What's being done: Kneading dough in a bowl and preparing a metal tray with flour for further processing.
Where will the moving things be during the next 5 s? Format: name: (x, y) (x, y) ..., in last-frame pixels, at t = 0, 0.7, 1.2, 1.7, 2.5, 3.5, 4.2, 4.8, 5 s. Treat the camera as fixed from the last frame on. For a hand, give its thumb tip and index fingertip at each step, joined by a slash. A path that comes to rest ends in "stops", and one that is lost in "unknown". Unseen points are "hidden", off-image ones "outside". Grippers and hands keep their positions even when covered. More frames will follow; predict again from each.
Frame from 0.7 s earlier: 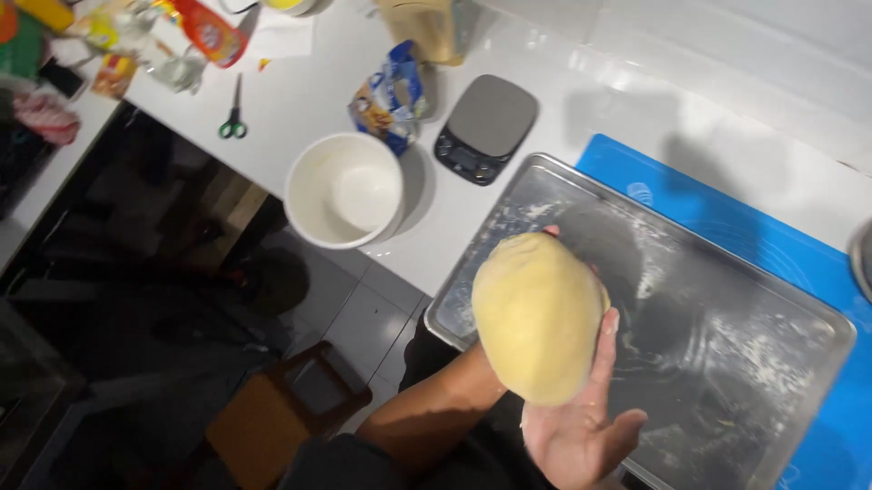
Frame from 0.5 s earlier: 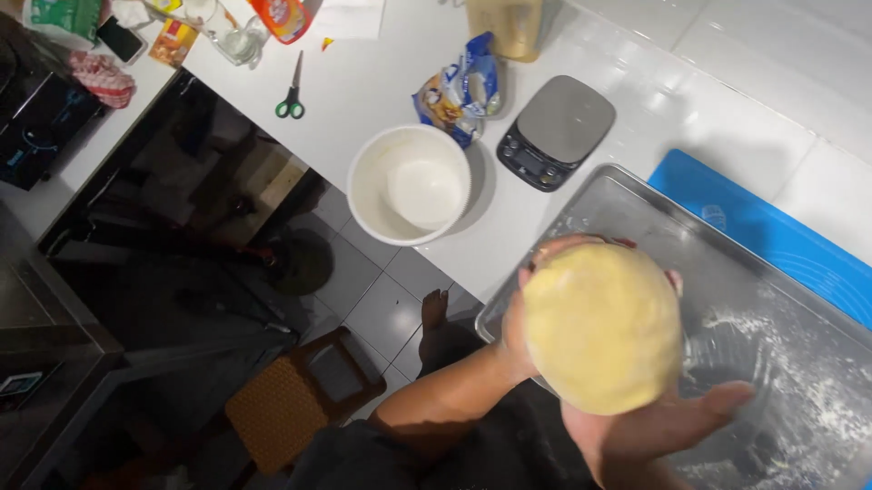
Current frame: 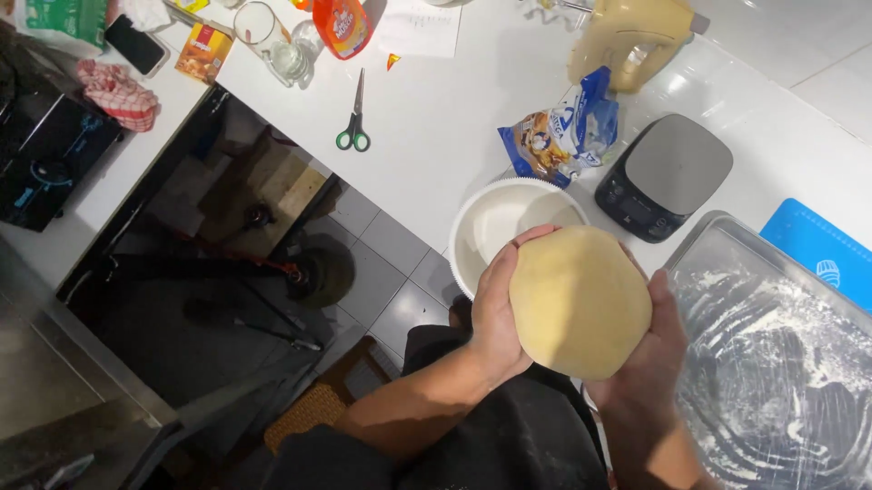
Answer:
yellow dough ball: (579, 301) (520, 226) (511, 238) stops
left hand: (512, 243)/(553, 229) (502, 200)/(501, 187) (479, 205)/(471, 172) (441, 213)/(440, 204) (816, 409)/(808, 438) outside outside (656, 354)/(666, 359) (433, 281)/(410, 272)
right hand: (665, 273)/(616, 242) (527, 228)/(561, 218) (574, 236)/(588, 218) (589, 278)/(597, 278) outside outside/(865, 453) outside (853, 445)/(841, 482) (738, 409)/(739, 408)

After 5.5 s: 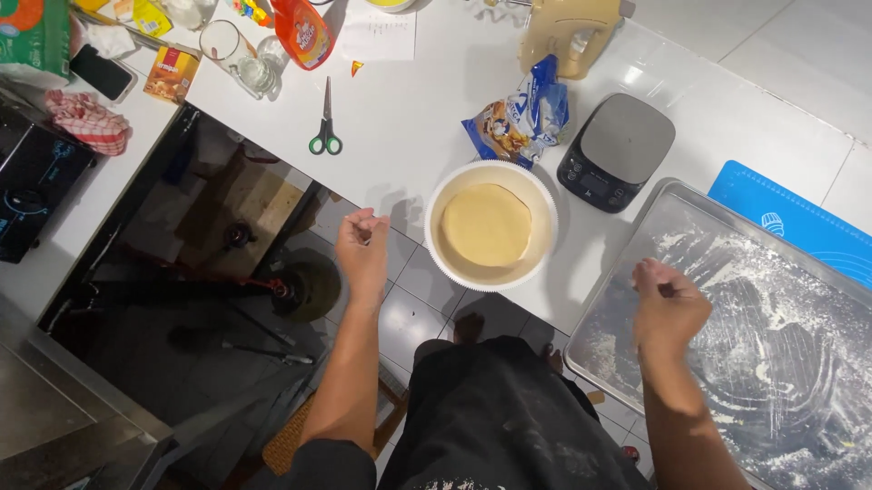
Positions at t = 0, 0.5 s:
left hand: (387, 220)/(375, 214) (448, 248)/(446, 229)
right hand: (642, 268)/(645, 273) (789, 380)/(797, 397)

